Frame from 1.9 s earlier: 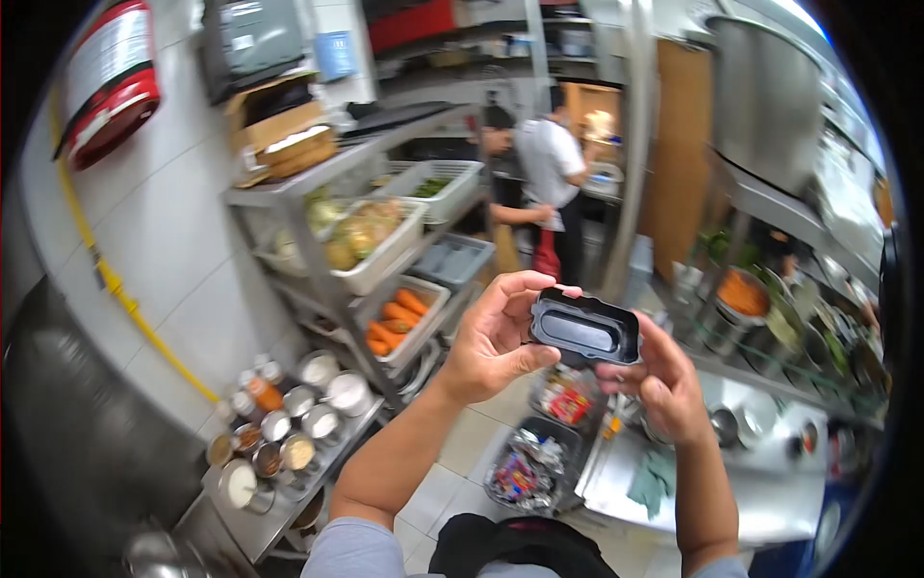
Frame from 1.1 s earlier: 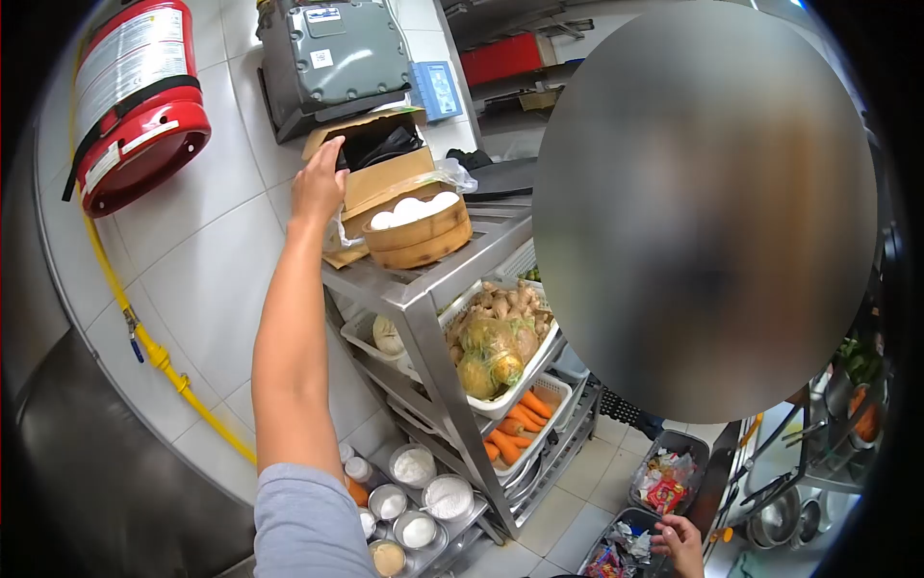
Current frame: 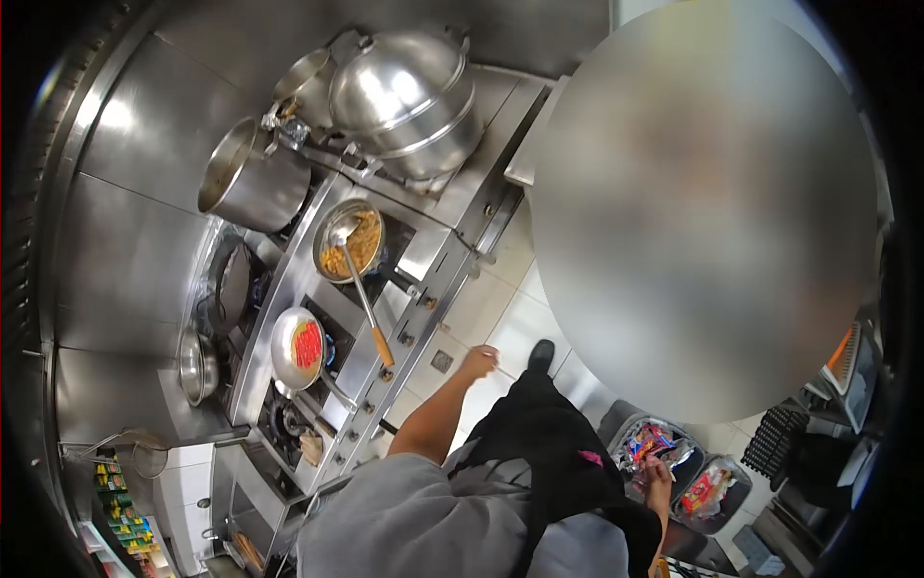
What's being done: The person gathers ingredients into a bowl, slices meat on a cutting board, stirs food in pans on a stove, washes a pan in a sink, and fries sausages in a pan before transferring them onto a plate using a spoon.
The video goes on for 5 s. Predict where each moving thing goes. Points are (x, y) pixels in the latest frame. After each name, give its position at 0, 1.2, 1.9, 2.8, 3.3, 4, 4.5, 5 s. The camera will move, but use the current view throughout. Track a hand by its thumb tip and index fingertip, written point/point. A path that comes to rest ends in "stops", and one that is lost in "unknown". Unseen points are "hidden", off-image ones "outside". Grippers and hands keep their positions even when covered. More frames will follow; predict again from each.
stove burner knob: (429, 302) (407, 331) hidden hidden hidden hidden hidden hidden
left hand: (496, 361)/(499, 355) (407, 334)/(410, 342) (532, 320)/(526, 321) (754, 417)/(752, 411) (789, 491)/(786, 489) (777, 538)/(775, 532) (760, 567)/(760, 560) outside
right hand: (652, 460)/(647, 459) (601, 448)/(599, 452) (597, 495)/(590, 496) (691, 482)/(688, 475) (721, 491)/(720, 483) (761, 545)/(761, 536) unknown

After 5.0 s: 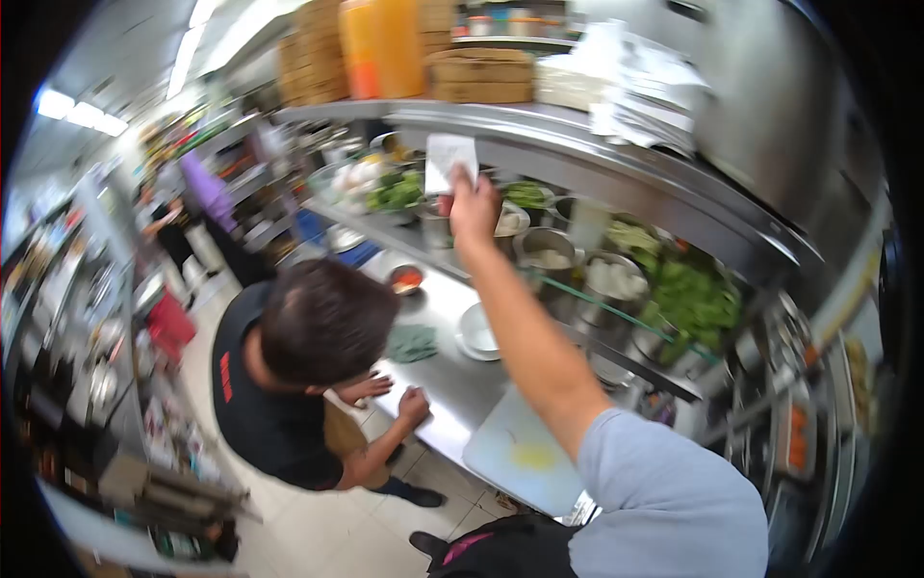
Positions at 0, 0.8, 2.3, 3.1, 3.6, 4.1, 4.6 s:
white paper order ticket: (450, 163) (721, 249) (721, 249) hidden hidden hidden hidden
small steel bowl: (558, 334) (558, 334) (580, 476) (728, 464) (747, 408) (732, 370) (720, 339)
left hand: outside/(406, 577) (362, 514)/(361, 518) (415, 391)/(412, 396) (659, 389)/(653, 398) (657, 387)/(656, 404) (612, 408)/(603, 418) unknown
right hand: (459, 168)/(457, 177) (543, 371)/(545, 367) (578, 512)/(587, 505) (734, 488)/(739, 481) (753, 428)/(757, 423) (734, 379)/(738, 379) unknown

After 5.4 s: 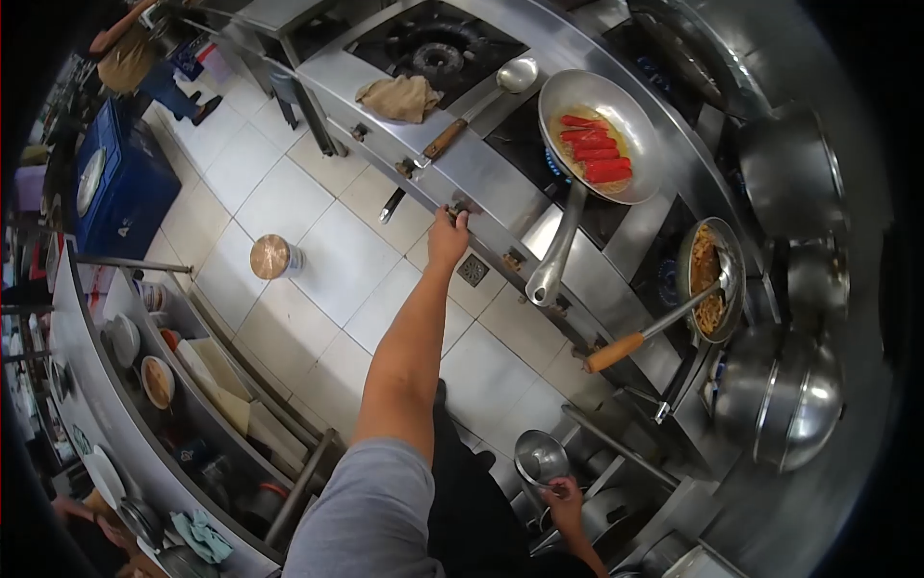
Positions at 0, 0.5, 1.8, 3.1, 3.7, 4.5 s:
small steel bowl: (541, 458) (532, 452) (515, 420) (223, 196) (128, 120) (44, 236)
left hand: (466, 213)/(446, 206) (463, 215)/(448, 210) (464, 213)/(446, 208) (92, 284)/(96, 279) (25, 289)/(17, 314) (39, 298)/(42, 300)
right hand: (542, 491)/(550, 485) (537, 486)/(545, 478) (525, 453)/(533, 443) (236, 213)/(240, 203) (138, 110)/(135, 106) (47, 220)/(46, 220)

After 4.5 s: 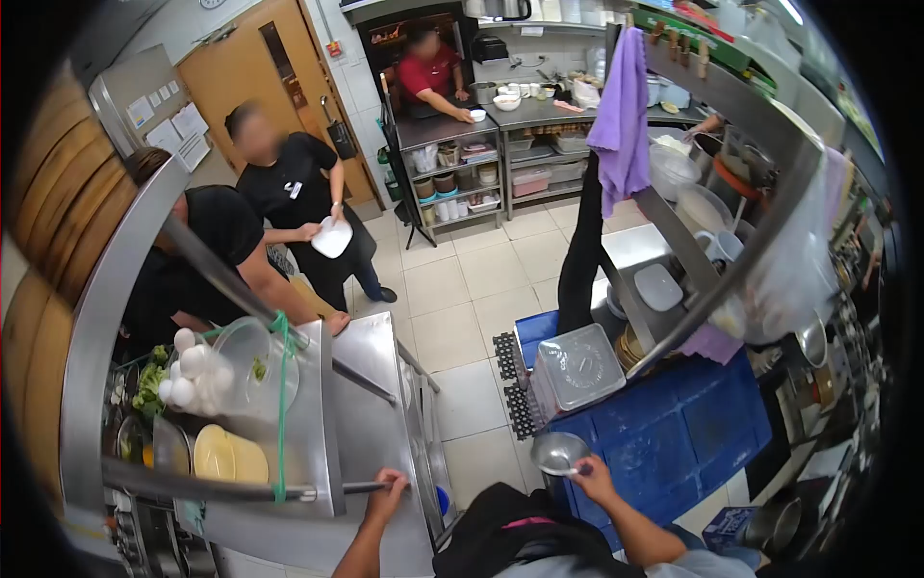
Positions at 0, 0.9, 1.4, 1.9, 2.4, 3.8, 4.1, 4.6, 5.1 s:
small steel bowl: (559, 452) (527, 277) (538, 192) (622, 209) (677, 193) (793, 174) (805, 185) (826, 190) (834, 198)
left hand: (407, 481)/(403, 483) (360, 270)/(355, 265) (462, 182)/(460, 182) (594, 142)/(596, 144) (634, 166)/(632, 169) (736, 166)/(733, 167) (786, 180)/(784, 181) (835, 201)/(836, 204) (838, 223)/(839, 226)
right hand: (570, 476)/(577, 468) (531, 281)/(534, 282) (548, 198)/(550, 200) (625, 213)/(633, 218) (683, 198)/(685, 200) (794, 176)/(795, 179) (805, 184)/(806, 187) (825, 188)/(826, 190) (831, 193)/(830, 192)

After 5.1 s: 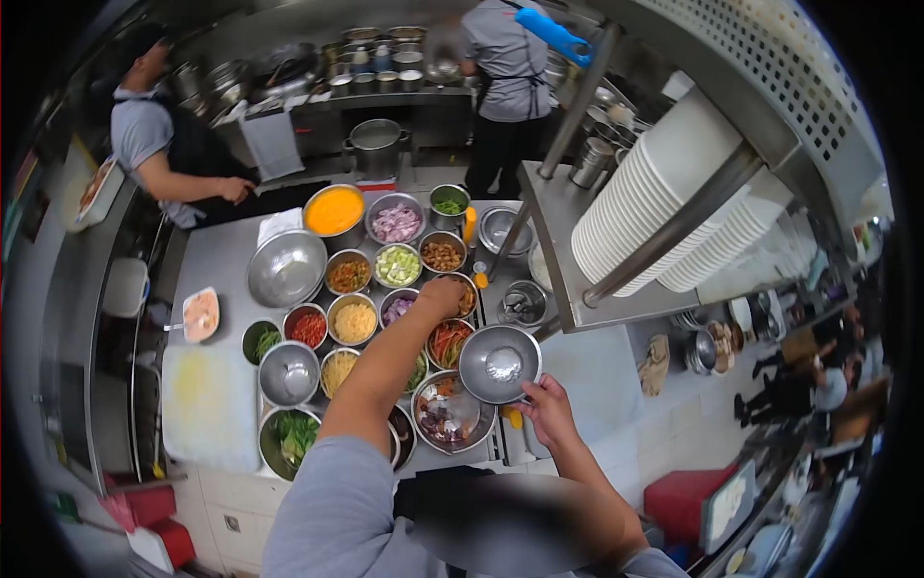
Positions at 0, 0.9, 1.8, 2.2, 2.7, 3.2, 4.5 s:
small steel bowl: (500, 363) (485, 324) (474, 320) (471, 317) (467, 315) (462, 318) (482, 344)
pinch of sliced pickled vegetables: hidden (462, 274) (471, 322) (468, 321) (464, 320) (456, 323) (473, 349)
handful of diced zucchini: hidden hidden hidden (390, 266) (387, 258) (461, 316) (479, 348)
left hand: (455, 305)/(457, 296) (460, 285)/(460, 281) (395, 267)/(398, 256) (391, 271)/(397, 265) (393, 263)/(400, 256) (444, 261)/(446, 253) (478, 320)/(488, 316)
right hand: (526, 382)/(532, 385) (497, 342)/(502, 350) (489, 346)/(493, 337) (487, 343)/(490, 339) (481, 339)/(484, 335) (478, 341)/(480, 339) (500, 371)/(501, 366)

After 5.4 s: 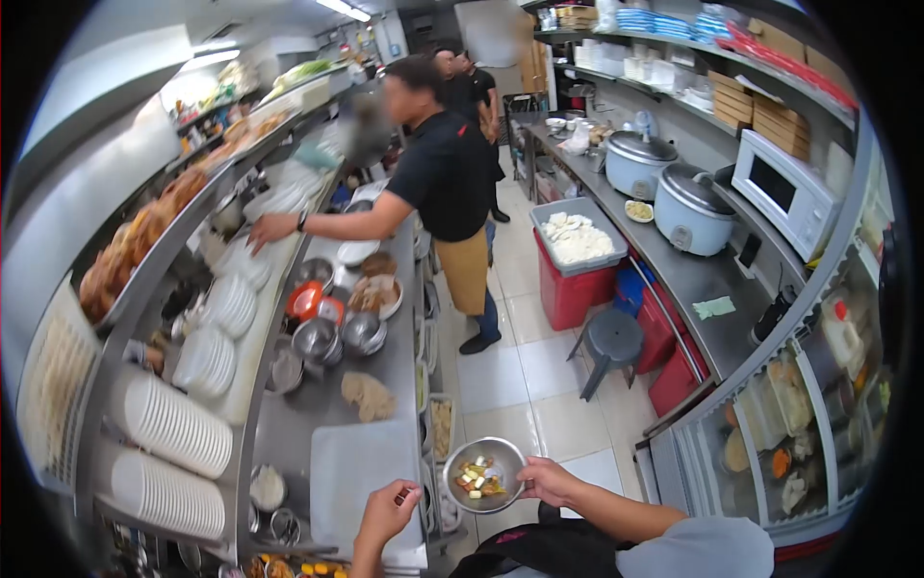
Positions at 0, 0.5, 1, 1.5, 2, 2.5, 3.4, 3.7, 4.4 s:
small steel bowl: (485, 475) (560, 314) (565, 219) (533, 190) (515, 197) (478, 187) (480, 174) (474, 161) (454, 134)
handful of diced zucchini: (475, 483) (555, 317) (561, 221) (530, 191) (512, 198) (476, 188) (479, 175) (474, 161) (453, 135)
pinch of brown diced food: (474, 471) (563, 314) hidden hidden hidden hidden hidden hidden hidden
left hand: (418, 494)/(414, 491) (468, 446)/(457, 443) (495, 257)/(493, 257) (480, 225)/(478, 230) (465, 191)/(460, 194) (455, 174)/(450, 176) (448, 150)/(447, 153) (441, 154)/(440, 157) (438, 140)/(438, 141)
right hand: (517, 476)/(511, 471) (582, 322)/(579, 319) (580, 222)/(581, 220) (544, 186)/(543, 186) (525, 192)/(523, 192) (486, 182)/(485, 184) (485, 172)/(488, 176) (479, 158)/(482, 162) (458, 130)/(459, 133)

